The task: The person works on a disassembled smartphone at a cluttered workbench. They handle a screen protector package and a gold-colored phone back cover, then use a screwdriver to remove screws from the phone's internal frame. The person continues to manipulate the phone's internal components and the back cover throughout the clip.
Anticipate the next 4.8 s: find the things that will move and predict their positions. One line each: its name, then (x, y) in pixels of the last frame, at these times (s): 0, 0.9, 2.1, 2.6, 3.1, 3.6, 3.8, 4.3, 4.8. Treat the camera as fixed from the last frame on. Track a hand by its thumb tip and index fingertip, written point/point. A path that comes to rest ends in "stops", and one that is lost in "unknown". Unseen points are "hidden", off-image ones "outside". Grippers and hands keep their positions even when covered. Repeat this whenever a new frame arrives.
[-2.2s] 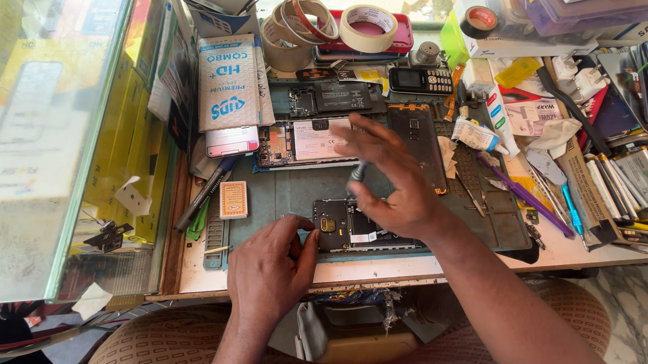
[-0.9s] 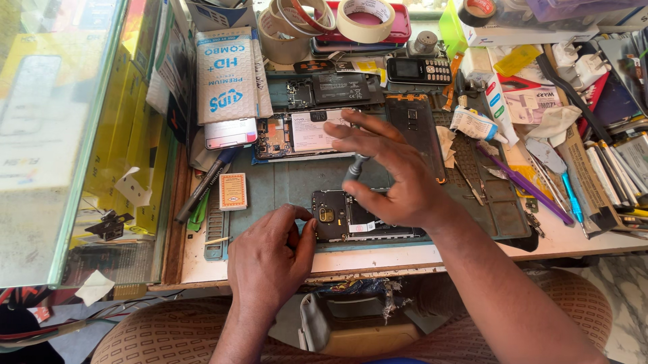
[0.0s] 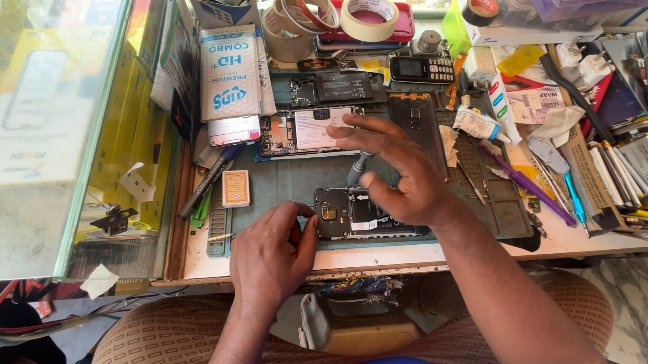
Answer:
grey precision screwdriver: (356, 170) (386, 134) (358, 154) (337, 166) (331, 170) (335, 164) (339, 158) (334, 163) (342, 165)
left hand: (312, 219)/(306, 219) (312, 220)/(306, 220) (311, 220)/(305, 220) (311, 220)/(305, 220) (313, 218)/(304, 218) (312, 218)/(303, 217) (313, 218)/(304, 217) (316, 258)/(314, 246) (292, 211)/(293, 207)
right hand: (361, 178)/(341, 144) (377, 153)/(384, 100) (347, 173)/(355, 126) (329, 181)/(326, 143) (323, 188)/(318, 147) (330, 181)/(319, 134) (327, 175)/(321, 127) (326, 175)/(319, 131) (329, 182)/(323, 129)

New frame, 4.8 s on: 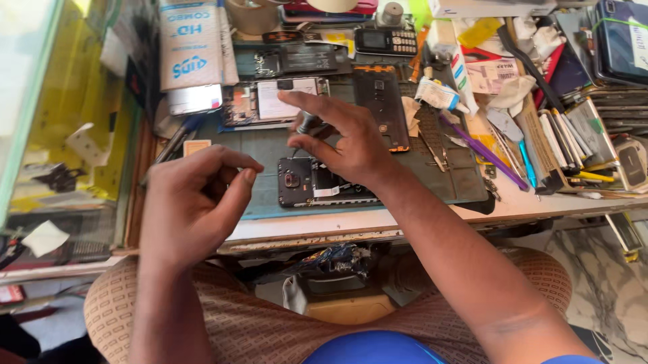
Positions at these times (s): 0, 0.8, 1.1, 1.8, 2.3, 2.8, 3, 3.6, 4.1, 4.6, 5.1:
grey precision screwdriver: (305, 126) (298, 129) (297, 124) (295, 130) (294, 130) (296, 128) (299, 126) (365, 82) (424, 58) (329, 101) (287, 134)
left hand: (252, 170)/(254, 167) (272, 172)/(264, 170) (271, 174)/(264, 171) (271, 175)/(264, 172) (271, 174)/(265, 170) (272, 174)/(266, 169) (272, 174)/(266, 169) (271, 169)/(267, 167) (271, 170)/(268, 166) (272, 177)/(272, 165) (272, 183)/(268, 176)
right hand: (293, 144)/(283, 88) (286, 148)/(275, 98) (290, 143)/(274, 93) (290, 147)/(274, 96) (292, 148)/(279, 92) (288, 151)/(281, 89) (298, 147)/(283, 87) (348, 97)/(355, 56) (406, 58)/(422, 55) (315, 117)/(328, 77) (281, 153)/(272, 108)

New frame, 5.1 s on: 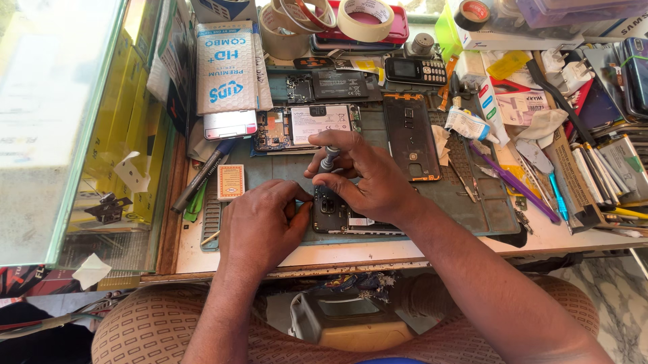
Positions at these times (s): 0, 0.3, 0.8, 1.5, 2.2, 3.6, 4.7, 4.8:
grey precision screwdriver: (327, 164) (327, 164) (326, 165) (327, 172) (327, 164) (327, 167) (448, 98) (452, 96)
right hand: (319, 181)/(315, 139) (318, 183)/(314, 140) (316, 185)/(314, 144) (317, 187)/(304, 152) (329, 174)/(309, 130) (333, 175)/(311, 138) (434, 100)/(446, 94) (437, 97)/(449, 93)

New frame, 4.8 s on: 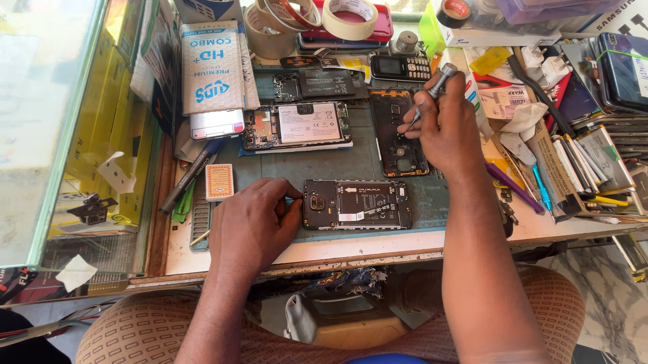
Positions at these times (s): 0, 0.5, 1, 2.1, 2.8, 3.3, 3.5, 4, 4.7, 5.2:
grey precision screwdriver: (433, 91) (338, 159) (322, 168) (321, 166) (322, 170) (323, 166) (322, 169) (325, 171) (322, 169) (324, 162)
right hand: (419, 93)/(430, 88) (328, 179)/(336, 118) (313, 188)/(309, 146) (305, 192)/(307, 144) (316, 185)/(303, 151) (334, 175)/(299, 142) (329, 180)/(304, 136) (341, 172)/(300, 150) (328, 172)/(299, 142) (311, 181)/(302, 132)

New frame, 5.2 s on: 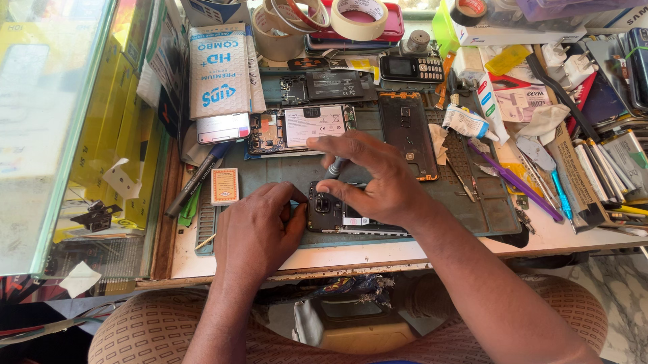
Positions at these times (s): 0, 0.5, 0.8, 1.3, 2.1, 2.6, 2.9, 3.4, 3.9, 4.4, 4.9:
grey precision screwdriver: (333, 170) (339, 166) (408, 109) (453, 90) (332, 190) (332, 195) (327, 200) (328, 190) stops
right hand: (320, 188)/(311, 139) (336, 180)/(325, 123) (394, 117)/(406, 89) (441, 90)/(452, 89) (321, 212)/(313, 171) (319, 221)/(319, 178) (323, 217)/(308, 182) (327, 207)/(306, 167) (329, 202)/(310, 166) (327, 198)/(307, 165) (337, 194)/(305, 163)

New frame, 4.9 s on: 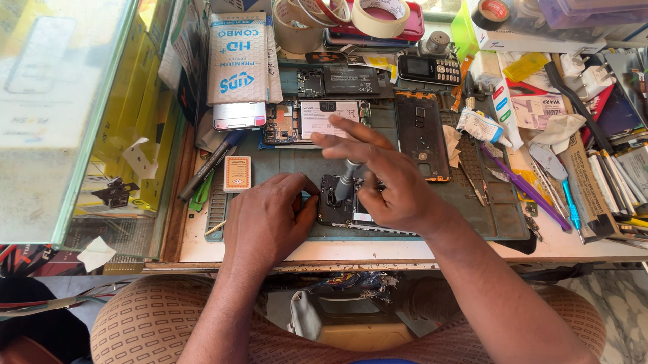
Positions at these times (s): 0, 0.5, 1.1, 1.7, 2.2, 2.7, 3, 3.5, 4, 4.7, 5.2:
grey precision screwdriver: (345, 181) (347, 181) (351, 172) (466, 95) (384, 149) (334, 199) (335, 195) (332, 205) (337, 196) (335, 197) (331, 198)
right hand: (354, 184)/(326, 150) (364, 176)/(326, 151) (352, 188)/(344, 124) (454, 96)/(467, 92) (374, 170)/(389, 118) (324, 223)/(317, 179) (326, 219)/(318, 177) (323, 228)/(312, 188) (335, 211)/(315, 177) (342, 204)/(314, 178) (339, 203)/(313, 178)

